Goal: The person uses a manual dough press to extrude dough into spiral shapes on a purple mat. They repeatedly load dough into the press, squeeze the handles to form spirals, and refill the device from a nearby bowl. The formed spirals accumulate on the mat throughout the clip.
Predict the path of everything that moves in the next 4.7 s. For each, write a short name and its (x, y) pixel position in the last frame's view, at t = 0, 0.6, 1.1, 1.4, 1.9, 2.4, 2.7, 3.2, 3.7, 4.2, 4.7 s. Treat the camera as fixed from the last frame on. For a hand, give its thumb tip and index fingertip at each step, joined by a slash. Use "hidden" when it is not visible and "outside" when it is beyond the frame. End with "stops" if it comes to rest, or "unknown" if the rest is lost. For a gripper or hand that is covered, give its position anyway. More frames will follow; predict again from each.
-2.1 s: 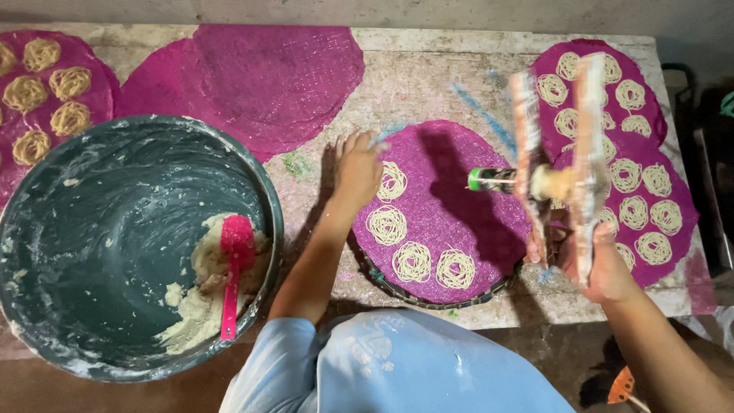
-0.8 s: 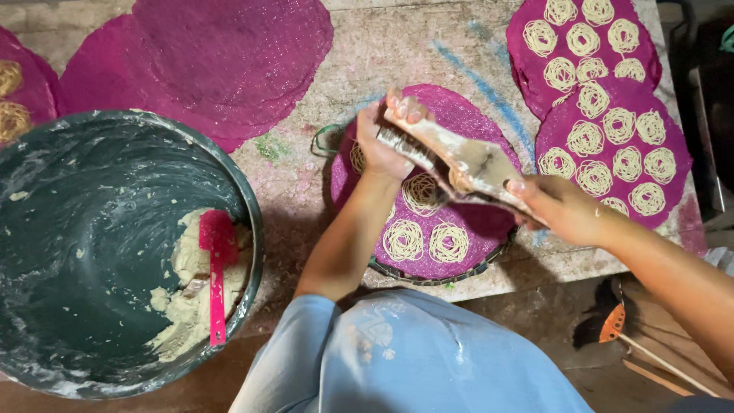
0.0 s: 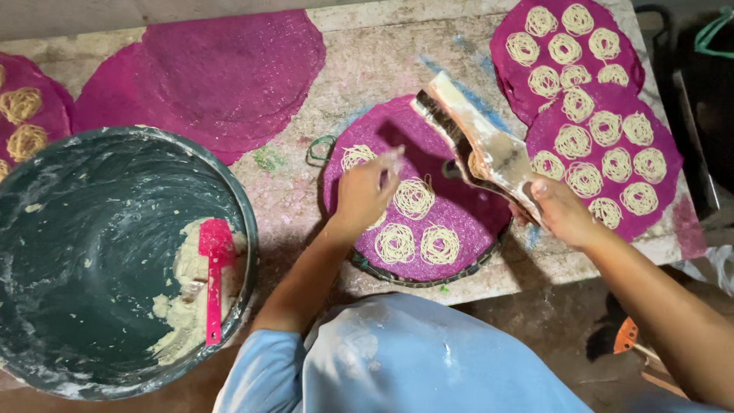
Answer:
wooden dough press: (484, 158) (572, 185) (529, 202) (509, 200) (512, 180) (516, 173) (511, 171) (509, 175) (506, 146) (509, 133) (514, 128)
left hand: (400, 167)/(404, 150) (410, 180)/(413, 171) (436, 165)/(443, 151) (428, 108)/(460, 126) (430, 102)/(451, 124) (436, 100)/(460, 113) (463, 143)/(479, 155) (440, 91)/(476, 99) (431, 81)/(452, 96) (435, 66)/(458, 81) (469, 99)/(478, 116)
right hand: (538, 180)/(512, 201) (640, 224)/(570, 226) (590, 238)/(540, 253) (553, 217)/(543, 252) (551, 205)/(548, 221) (556, 197)/(557, 218) (552, 198)/(551, 215) (548, 190)/(543, 227) (542, 161)/(543, 171) (547, 153)/(548, 153) (547, 153)/(541, 161)

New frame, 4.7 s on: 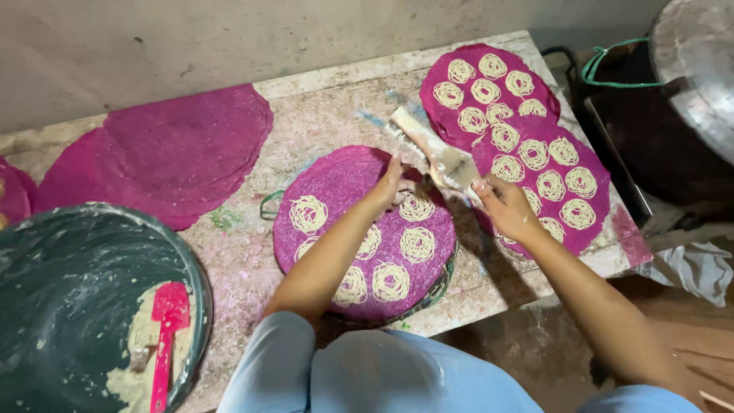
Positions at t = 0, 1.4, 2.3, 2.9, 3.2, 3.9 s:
wooden dough press: (445, 164) (87, 408) outside (10, 335) (36, 321) (49, 393)
small dough-covered scraper knife: (139, 359) hidden (101, 302) (114, 312) (116, 295) (65, 384)
left hand: (399, 144)/(415, 157) outside outside (68, 343)/(66, 323) (91, 329)/(91, 307) (97, 392)/(54, 359)
right hand: (475, 183)/(476, 191) (134, 313)/(94, 334) (116, 304)/(98, 286) (126, 320)/(109, 298) (129, 307)/(121, 281) (83, 393)/(55, 394)

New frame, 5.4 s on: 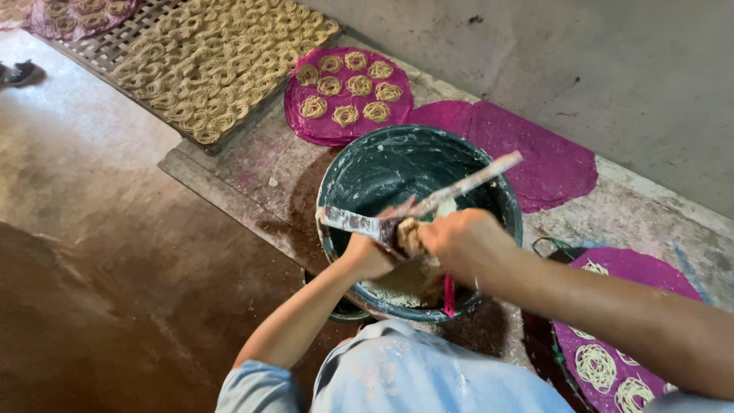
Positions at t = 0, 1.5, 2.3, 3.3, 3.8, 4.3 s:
wooden dough press: (396, 227) (362, 179) (485, 238) (692, 405) outside outside
purple mat with dough spirals: (633, 338) (633, 338) (633, 338) (633, 338) (633, 338) (604, 324)
round dark woven tray: (562, 356) (562, 356) (562, 356) (562, 356) (570, 406) (652, 259)
small dough-covered scraper knife: (419, 235) (414, 226) hidden (431, 268) stops
left hand: (419, 253)/(414, 200) (386, 192)/(361, 149) (451, 301)/(472, 280) (638, 393)/(691, 392) (602, 257)/(591, 247) (530, 332)/(514, 296)
right hand: (435, 246)/(435, 238) (438, 246)/(431, 223) (543, 246)/(526, 191) outside outside outside

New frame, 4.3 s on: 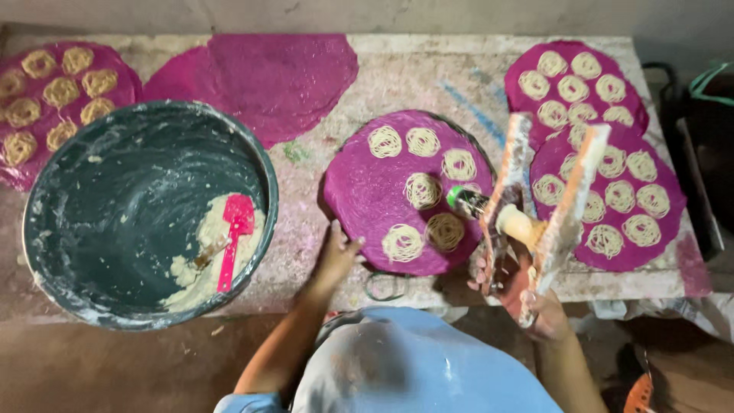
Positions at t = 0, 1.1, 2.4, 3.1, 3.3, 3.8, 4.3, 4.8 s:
wooden dough press: (522, 227) (419, 206) (435, 182) (397, 171) (393, 178) (399, 167) (410, 154) (449, 152)
round dark woven tray: (413, 115) (406, 115) (406, 115) (406, 115) (406, 115) (406, 115) (406, 115) (377, 119)
left hand: (366, 235)/(345, 211) (340, 141)/(354, 138) (377, 184)/(391, 182) (304, 108)/(327, 113) (303, 120)/(324, 128) (306, 112)/(325, 117) (354, 144)/(367, 146) (337, 194)/(323, 161)
right hand: (525, 298)/(506, 236) (465, 223)/(461, 261) (478, 201)/(469, 228) (442, 181)/(445, 216) (438, 184)/(446, 223) (442, 173)/(450, 205) (447, 165)/(447, 188) (490, 173)/(466, 192)

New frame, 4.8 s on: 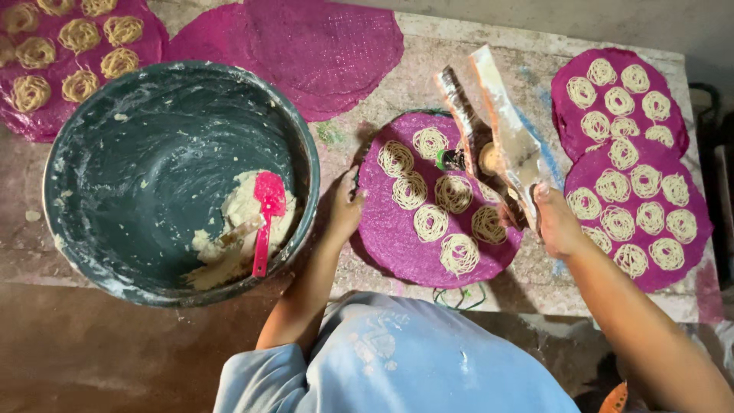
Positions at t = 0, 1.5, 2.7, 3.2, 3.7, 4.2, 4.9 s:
wooden dough press: (495, 155) (441, 219) (463, 264) (474, 257) (482, 248) (482, 238) (595, 279)
purple mat with dough spirals: (439, 198) (451, 208) stops
round dark woven tray: (430, 111) (457, 120) stops
left hand: (371, 183)/(361, 147) (347, 154)/(369, 167) (384, 187)/(414, 193) (401, 181)/(417, 202) (411, 177)/(426, 196) (422, 212)/(436, 215) (358, 246)/(347, 220)
right hand: (539, 183)/(505, 197) (482, 233)/(485, 257) (511, 278)/(502, 311) (513, 277)/(511, 302) (527, 271)/(520, 275) (523, 264)/(511, 267) (595, 311)/(568, 304)

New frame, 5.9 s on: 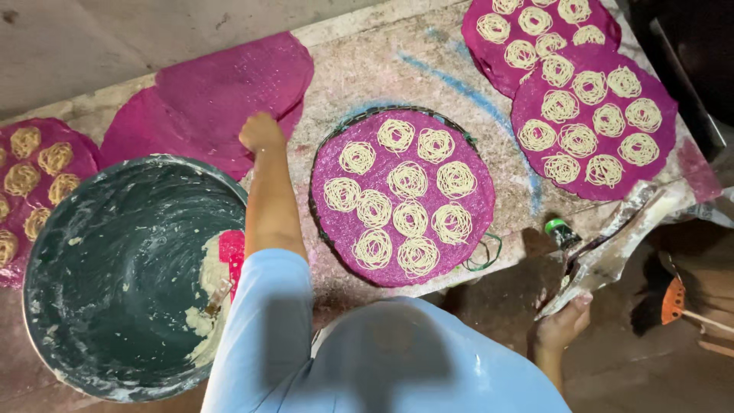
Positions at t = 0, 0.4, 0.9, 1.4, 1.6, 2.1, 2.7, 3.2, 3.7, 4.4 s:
wooden dough press: (599, 252) (579, 230) (597, 220) (581, 208) (569, 200) (307, 383) (164, 323) (84, 333) (80, 335) (92, 331)
plain purple mesh mat: (235, 92) (251, 95) (325, 62) (402, 182) (405, 196) (413, 180) stops
pink plastic spatula: (234, 258) (234, 258) (234, 258) (234, 258) (234, 258) (234, 258) (234, 258) (234, 258) (270, 281) (265, 259)
left hand: (261, 109)/(260, 115) (302, 89)/(294, 81) (357, 79)/(349, 67) (420, 245)/(421, 229) (434, 283)/(427, 246) (320, 361)/(321, 318) (128, 360)/(162, 331) (108, 322)/(63, 306) (106, 322)/(53, 310) (111, 323)/(64, 305)
right hand: (596, 293)/(567, 283) (582, 269)/(552, 260) (596, 264)/(566, 252) (590, 255)/(560, 253) (560, 256)/(546, 246) (356, 371)/(327, 313) (224, 231)/(221, 234) (249, 295)/(227, 285) (255, 247)/(257, 244) (289, 292)/(290, 281)

